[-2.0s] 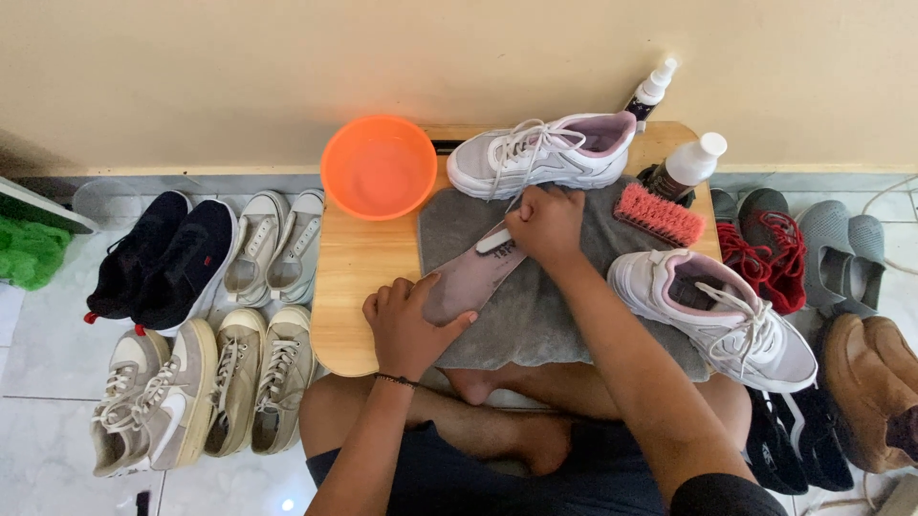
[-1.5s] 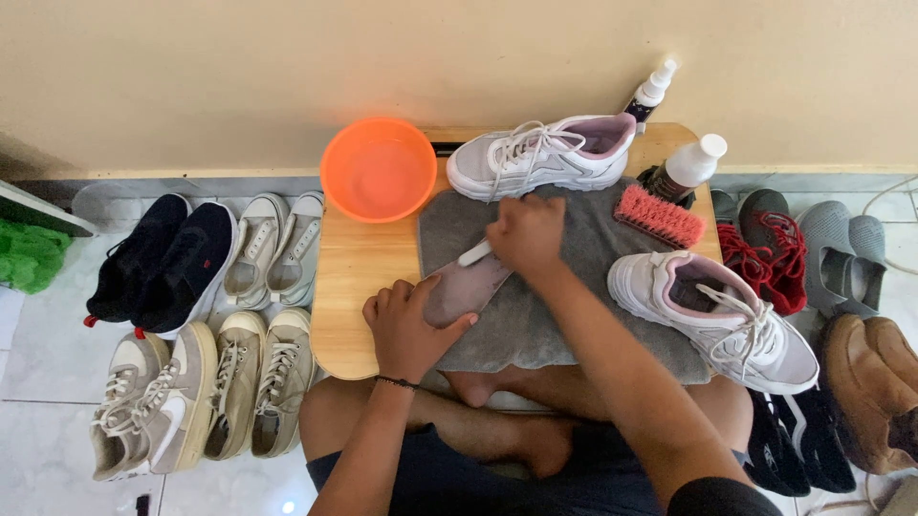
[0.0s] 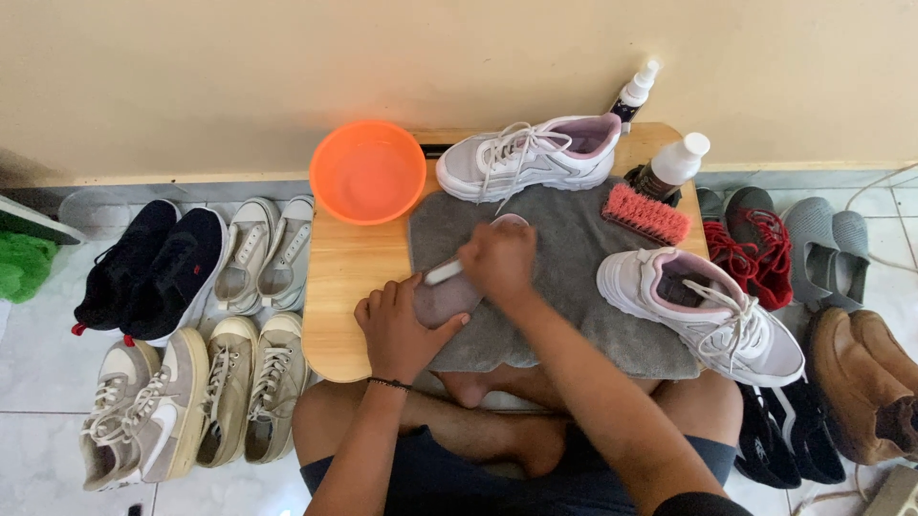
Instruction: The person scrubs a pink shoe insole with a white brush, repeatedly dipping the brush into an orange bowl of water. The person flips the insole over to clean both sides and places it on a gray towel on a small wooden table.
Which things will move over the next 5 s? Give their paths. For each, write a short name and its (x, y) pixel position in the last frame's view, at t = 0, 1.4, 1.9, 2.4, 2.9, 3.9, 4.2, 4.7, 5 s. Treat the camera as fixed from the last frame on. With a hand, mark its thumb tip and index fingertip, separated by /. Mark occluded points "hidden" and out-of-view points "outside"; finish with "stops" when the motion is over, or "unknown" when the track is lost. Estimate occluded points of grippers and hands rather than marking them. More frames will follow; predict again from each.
pink shoe insole: (456, 287) (467, 270) (467, 272) (470, 279) (475, 272) (495, 263) (475, 243) (504, 244) (504, 246)
small white brush: (446, 271) (508, 263) (520, 246) (520, 239) (520, 239) (610, 233) (604, 222) (589, 221) (580, 214)
left hand: (467, 319)/(420, 278) (465, 318)/(420, 277) (463, 316)/(419, 276) (419, 309)/(417, 284) (419, 308)/(411, 283) (421, 241)/(420, 220) (420, 257)/(412, 231) (481, 284)/(449, 221) (485, 290)/(445, 222)
right hand: (470, 241)/(479, 249) (536, 234)/(543, 246) (552, 217)/(558, 240) (536, 222)/(546, 221) (523, 228)/(538, 216) (598, 243)/(591, 212) (594, 230)/(584, 211) (573, 222)/(576, 215) (562, 216)/(573, 208)

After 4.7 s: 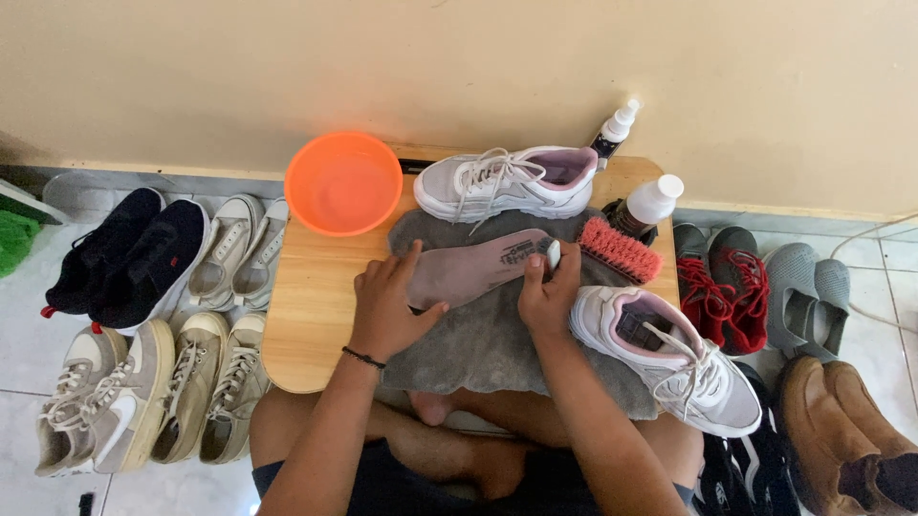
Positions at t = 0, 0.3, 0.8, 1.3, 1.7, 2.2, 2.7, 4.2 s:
small white brush: (554, 255) (544, 249) (520, 239) (395, 199) (369, 180) (372, 177) (452, 281) (460, 267)
left hand: (443, 308)/(417, 242) (447, 314)/(413, 243) (405, 292)/(399, 269) (398, 288)/(397, 272) (395, 285)/(393, 269) (396, 287)/(393, 272) (398, 291)/(394, 274) (401, 291)/(407, 270)
right hand: (537, 255)/(543, 248) (526, 249)/(539, 242) (523, 248)/(524, 238) (410, 212)/(414, 196) (387, 184)/(385, 173) (394, 176)/(405, 183) (473, 292)/(476, 286) (489, 247)/(491, 252)

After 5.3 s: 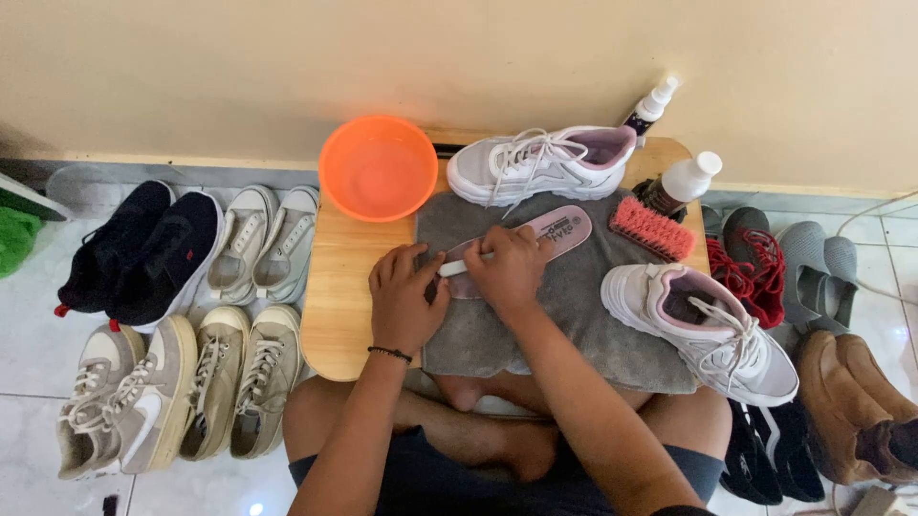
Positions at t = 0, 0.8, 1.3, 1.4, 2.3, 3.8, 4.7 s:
pink shoe insole: (531, 236) (504, 258) (492, 263) (538, 227) (490, 260) (514, 254) (498, 249)
small white brush: (456, 267) (506, 234) (481, 240) (457, 254) (478, 264) (520, 271) (477, 273)
right hand: (479, 247)/(486, 256) (534, 219)/(540, 224) (509, 220)/(516, 228) (478, 233)/(487, 244) (500, 239)/(507, 246) (543, 248)/(550, 255) (500, 250)/(505, 259)

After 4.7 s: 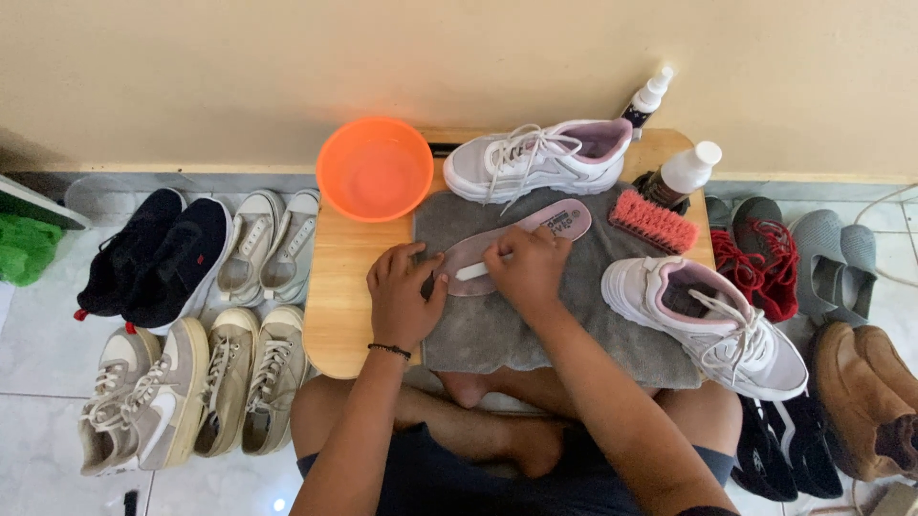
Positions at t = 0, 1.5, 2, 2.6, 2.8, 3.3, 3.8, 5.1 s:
pink shoe insole: (492, 247) (504, 269) (448, 276) (536, 298) (530, 300) (531, 298) (486, 282) (451, 283)
small white brush: (475, 271) (574, 242) (570, 240) stops
left hand: (443, 276)/(443, 258) (488, 273)/(486, 255) (471, 300)/(449, 304) (543, 316)/(532, 286) (541, 317)/(522, 281) (546, 306)/(521, 273) (463, 269)/(470, 270) (459, 318)/(426, 272)
right hand: (498, 248)/(503, 256) (613, 225)/(599, 213) (613, 217)/(594, 213) (615, 219)/(590, 216) (619, 220)/(590, 216) (619, 220)/(591, 215) (621, 218)/(593, 213) (614, 217)/(585, 217)

